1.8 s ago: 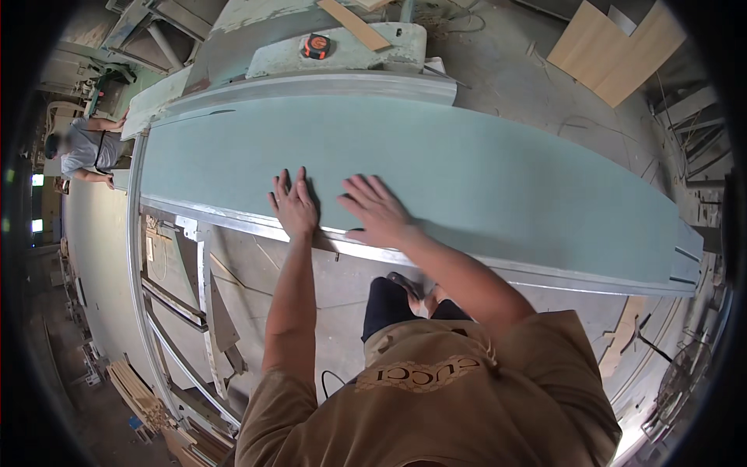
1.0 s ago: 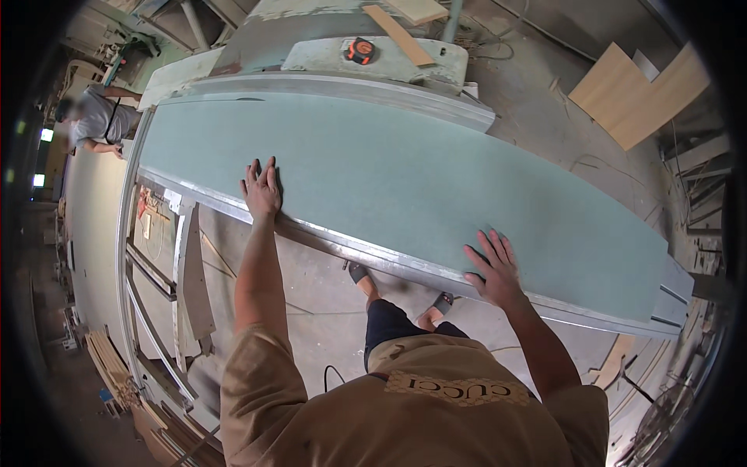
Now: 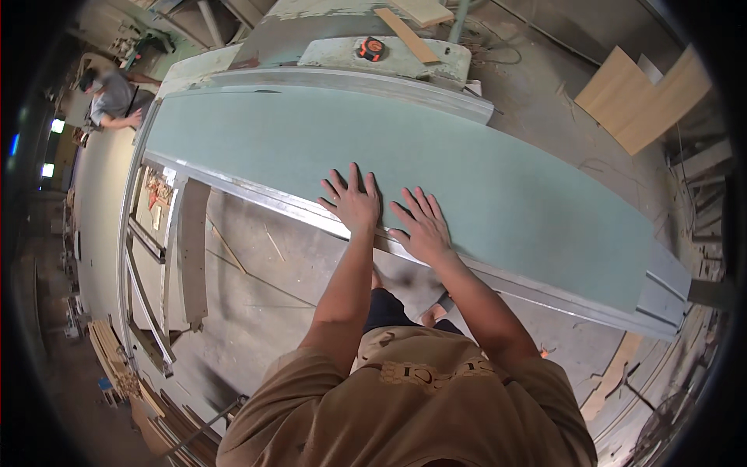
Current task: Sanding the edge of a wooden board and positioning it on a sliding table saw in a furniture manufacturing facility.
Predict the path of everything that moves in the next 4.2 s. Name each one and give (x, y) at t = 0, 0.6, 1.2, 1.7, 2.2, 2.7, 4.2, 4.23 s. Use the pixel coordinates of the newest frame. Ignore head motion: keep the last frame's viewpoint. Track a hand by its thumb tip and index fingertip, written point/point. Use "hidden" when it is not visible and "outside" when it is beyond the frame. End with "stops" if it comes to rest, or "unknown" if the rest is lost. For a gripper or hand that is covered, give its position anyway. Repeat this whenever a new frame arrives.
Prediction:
long green board: (364, 161) (398, 178) (429, 177) (452, 184) (467, 196) (509, 210) (551, 231) (555, 228)
aluminium sliding saw table: (333, 224) (387, 242) (420, 254) (450, 263) (463, 272) (515, 288) (541, 300) (543, 299)
left hand: (370, 177)/(351, 165) (361, 175)/(343, 165) (356, 174)/(338, 163) (351, 173)/(332, 162) (361, 179)/(340, 169) (508, 231)/(487, 214) unknown
right hand: (395, 232)/(394, 203) (531, 279)/(537, 254) (530, 280)/(536, 255) (526, 281)/(533, 256) (528, 283)/(534, 258) (526, 282)/(534, 256) (591, 304)/(602, 284) (592, 304)/(603, 284)

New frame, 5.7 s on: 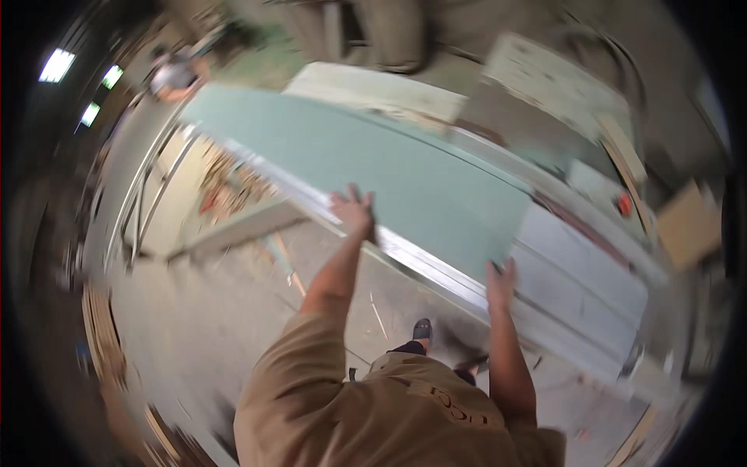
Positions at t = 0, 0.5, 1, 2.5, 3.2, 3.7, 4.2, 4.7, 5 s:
long green board: (350, 166) (321, 154) (368, 174) (369, 203) (437, 215) (519, 269) (562, 289) (603, 303) (640, 328)
aluminium sliding saw table: (409, 255) (402, 253) (427, 270) (553, 325) (642, 341) (674, 372) hidden (571, 361) (614, 385)
left hand: (373, 196)/(351, 185) (343, 189)/(326, 194) (328, 197)/(329, 199) (366, 216)/(378, 239) (455, 265)/(449, 284) (554, 322)/(532, 335) (621, 386)/(603, 396) (629, 363)/(624, 359) (620, 348)/(614, 330)
right hand: (493, 263)/(512, 260) (493, 239)/(493, 247) (485, 270)/(499, 258) (609, 370)/(611, 379) (655, 386)/(639, 398) (672, 394)/(673, 407) (669, 388)/(678, 386) (674, 376)/(683, 371) (679, 382)/(688, 377)

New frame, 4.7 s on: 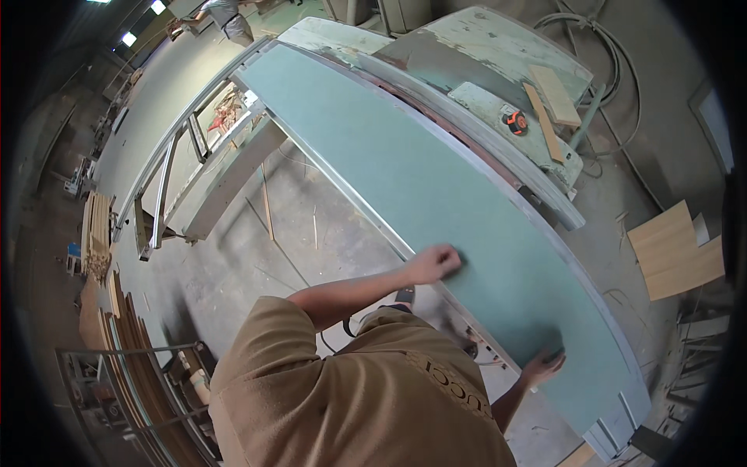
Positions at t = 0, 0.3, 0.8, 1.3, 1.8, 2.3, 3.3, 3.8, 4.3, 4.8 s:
long green board: (438, 201) (487, 247) (530, 290) (521, 288) (538, 296) (534, 286) (553, 291) (556, 286) (551, 281) (552, 280)
aluminium sliding saw table: (391, 239) (456, 308) (466, 312) (484, 334) (482, 322) (488, 326) (519, 345) stops
left hand: (455, 266)/(453, 263) (453, 254)/(445, 229) (505, 330)/(506, 293) (529, 387)/(552, 356) (523, 327)/(529, 304) (447, 253)/(428, 233) (477, 242)/(449, 228) (476, 229)/(451, 214) stops
right hand: (550, 348)/(565, 350) (562, 366)/(577, 368) (586, 402)/(598, 401) (601, 418)/(609, 423) (558, 390)/(580, 380) (535, 406)/(560, 383) (568, 411)/(591, 387) (570, 404)/(593, 381) stops

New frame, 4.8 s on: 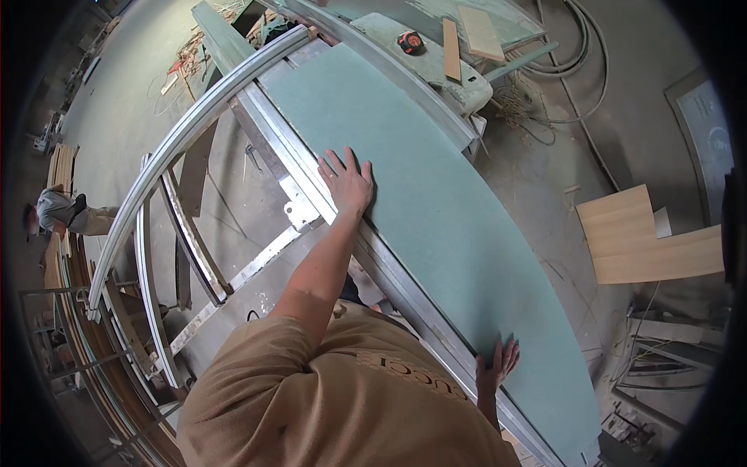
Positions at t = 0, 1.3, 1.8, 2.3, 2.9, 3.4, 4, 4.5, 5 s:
long green board: (449, 222) hidden (433, 213) (431, 217) (414, 193) (386, 179) (419, 205) (424, 217) (442, 230)
aluminium sliding saw table: (397, 278) (397, 278) (387, 277) (382, 275) (372, 245) (355, 240) (369, 263) (370, 267) (374, 276)

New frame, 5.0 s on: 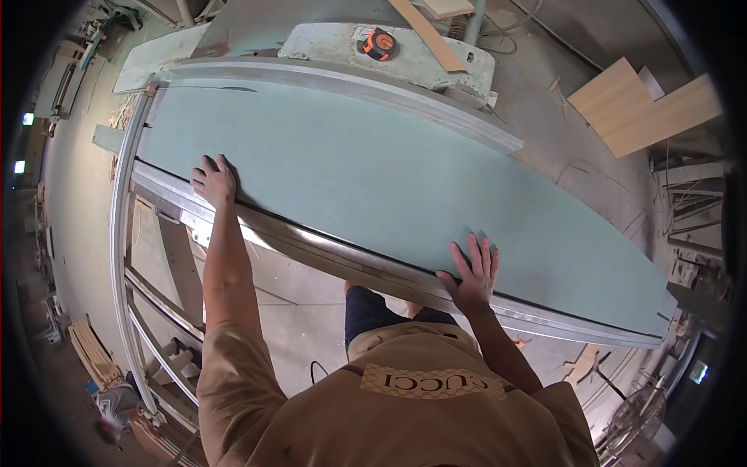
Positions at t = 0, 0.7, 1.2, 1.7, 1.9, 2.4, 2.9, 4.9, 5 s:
long green board: (373, 169) (385, 175) (430, 197) (447, 209) (455, 210) (478, 212) (497, 227) (571, 269) (574, 269)
aluminium sliding saw table: (338, 257) (345, 259) (398, 279) (411, 283) (418, 283) (427, 287) (436, 293) (526, 317) (526, 317)
left hand: (220, 155)/(202, 155) (274, 174)/(248, 172) (399, 207)/(372, 193) (388, 203)/(361, 191) (387, 201)/(358, 189) (384, 201)/(355, 189) (385, 206)/(357, 196) (534, 257)/(513, 247) (534, 256)/(513, 245)
right hand: (441, 275)/(454, 247) (435, 273)/(448, 246) (430, 271)/(445, 242) (544, 315)/(552, 293) (549, 314)/(555, 295) (551, 316)/(556, 297) (553, 315)/(558, 297) (604, 326)/(610, 313) (604, 326)/(611, 312)

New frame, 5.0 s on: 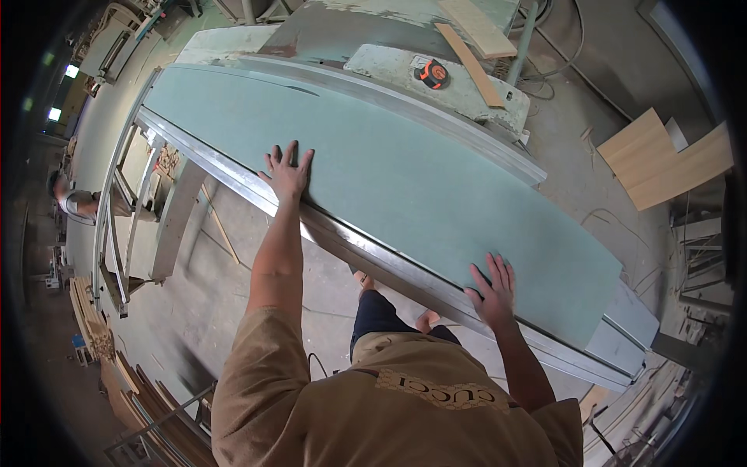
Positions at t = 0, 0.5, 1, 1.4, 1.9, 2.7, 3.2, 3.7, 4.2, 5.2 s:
long green board: (356, 166) (377, 175) (402, 179) (421, 196) (442, 216) (474, 233) (498, 248) (513, 255) (531, 266) (504, 261)
aluminium sliding saw table: (338, 242) (400, 279) (403, 277) (451, 304) (466, 311) (488, 324) (498, 327) (514, 336) (528, 345) (530, 344)
left hand: (312, 152)/(293, 142) (390, 207)/(371, 188) (456, 231)/(432, 214) (444, 223)/(420, 207) (438, 221)/(414, 204) (437, 222)/(413, 204) unknown
right hand: (468, 291)/(474, 266) (462, 288)/(467, 263) (459, 285)/(465, 259) (543, 329)/(555, 307) (547, 333)/(554, 315) (547, 335)/(554, 316) (546, 333)/(552, 315) (543, 332)/(549, 314) (537, 331)/(545, 312) (560, 323)/(559, 307)

